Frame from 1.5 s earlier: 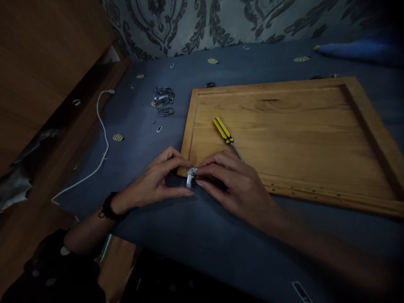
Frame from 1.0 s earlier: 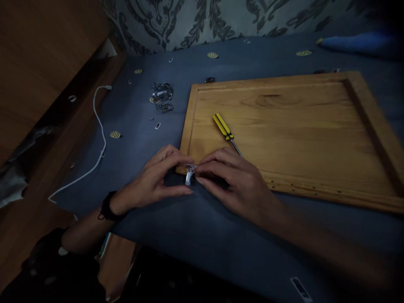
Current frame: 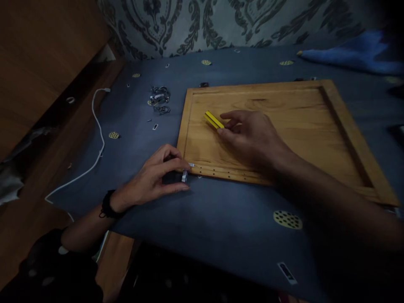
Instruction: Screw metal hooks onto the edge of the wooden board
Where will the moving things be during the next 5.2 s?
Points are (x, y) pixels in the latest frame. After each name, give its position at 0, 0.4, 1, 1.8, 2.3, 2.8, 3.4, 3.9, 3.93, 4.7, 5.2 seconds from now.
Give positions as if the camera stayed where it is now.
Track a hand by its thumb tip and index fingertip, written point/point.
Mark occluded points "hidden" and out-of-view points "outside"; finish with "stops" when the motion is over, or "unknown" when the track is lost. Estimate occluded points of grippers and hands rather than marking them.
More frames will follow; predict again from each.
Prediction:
yellow and black screwdriver: (219, 127) (232, 118) (214, 133) (185, 133) (182, 138) (183, 133) (186, 133) (189, 131) (189, 131) (192, 131) (194, 132)
left hand: (190, 189)/(193, 171) (190, 188)/(191, 159) (192, 189)/(191, 164) (191, 190)/(191, 164) (193, 190)/(191, 166) (190, 184)/(185, 169) (189, 185)/(185, 172) (182, 174)/(186, 165) (182, 172)/(186, 165) (165, 179)/(190, 172) (168, 182)/(190, 173)
right hand: (217, 130)/(215, 121) (221, 107)/(229, 115) (197, 136)/(208, 134) (170, 136)/(181, 139) (159, 146)/(178, 145) (170, 137)/(185, 145) (169, 142)/(184, 139) (171, 139)/(185, 139) (171, 140)/(186, 139) (176, 136)/(189, 141) (177, 142)/(182, 130)

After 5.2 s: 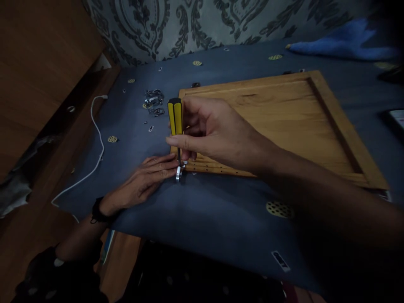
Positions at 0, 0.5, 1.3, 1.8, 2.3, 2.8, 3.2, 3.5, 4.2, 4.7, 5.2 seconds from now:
yellow and black screwdriver: (177, 130) (177, 130) (173, 133) (170, 135) (175, 134) (168, 140) (160, 139) (152, 143) (157, 139) (155, 142) (176, 119)
right hand: (166, 141)/(169, 130) (161, 141)/(173, 135) (160, 145)/(169, 141) (162, 146)/(172, 145) (163, 146)/(171, 142) (159, 152)/(169, 145) (151, 151)/(161, 153) (143, 152)/(155, 154) (145, 151)/(161, 141) (143, 153)/(161, 146) (155, 117)/(165, 112)

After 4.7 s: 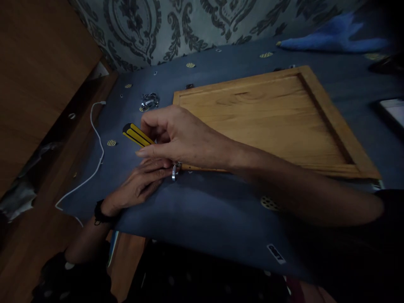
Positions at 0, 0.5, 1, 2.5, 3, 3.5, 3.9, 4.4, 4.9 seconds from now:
yellow and black screwdriver: (148, 143) (166, 120) (163, 129) hidden (163, 129) (162, 132) (154, 142) (156, 139) (155, 138)
right hand: (137, 154)/(153, 146) (147, 120)/(155, 114) (150, 133)/(159, 128) unknown

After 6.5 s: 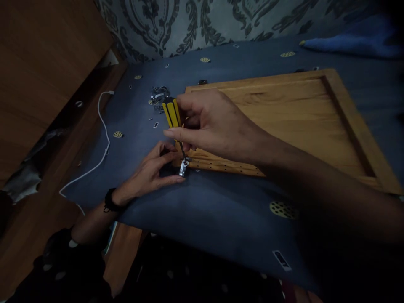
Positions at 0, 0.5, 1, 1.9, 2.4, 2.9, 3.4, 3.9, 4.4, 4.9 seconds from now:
left hand: (184, 181)/(186, 158) (184, 181)/(186, 157) (184, 180)/(185, 158) (184, 180)/(185, 159) (178, 174)/(181, 149) (189, 118)/(168, 115) (188, 118)/(167, 110) (188, 127)/(191, 93) (191, 133)/(188, 96) (194, 112)/(181, 100)

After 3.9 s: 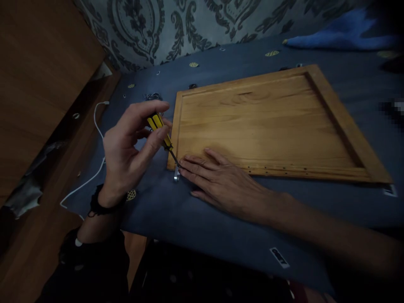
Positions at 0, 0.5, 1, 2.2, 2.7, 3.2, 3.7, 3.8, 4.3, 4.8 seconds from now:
yellow and black screwdriver: (164, 138) (163, 141) (161, 139) (166, 146) (163, 144) (157, 149) (160, 150) (159, 150) (161, 150) (164, 144)
left hand: (174, 134)/(172, 104) (177, 139)/(170, 106) (173, 122)/(164, 111) (174, 84)/(175, 125) (154, 79)/(158, 124) (135, 77)/(155, 127) (147, 67)/(165, 129) (151, 69)/(166, 130) (177, 92)/(180, 121) (179, 85)/(175, 134)

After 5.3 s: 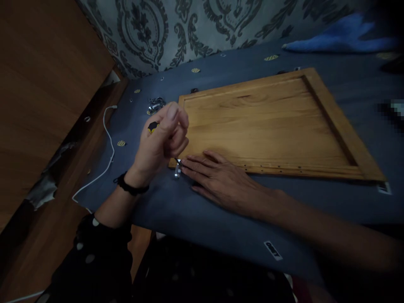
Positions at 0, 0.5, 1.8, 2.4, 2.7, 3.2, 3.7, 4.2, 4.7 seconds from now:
yellow and black screwdriver: (165, 144) (163, 143) (159, 143) (159, 146) (159, 147) (155, 145) (157, 143) (156, 145) (161, 142)
left hand: (181, 103)/(183, 130) (171, 85)/(177, 121) (170, 87)/(171, 126) (166, 88)/(171, 127) (164, 89)/(169, 123) (175, 101)/(174, 134) (169, 91)/(167, 118) (146, 89)/(165, 135) (162, 103)/(166, 114)

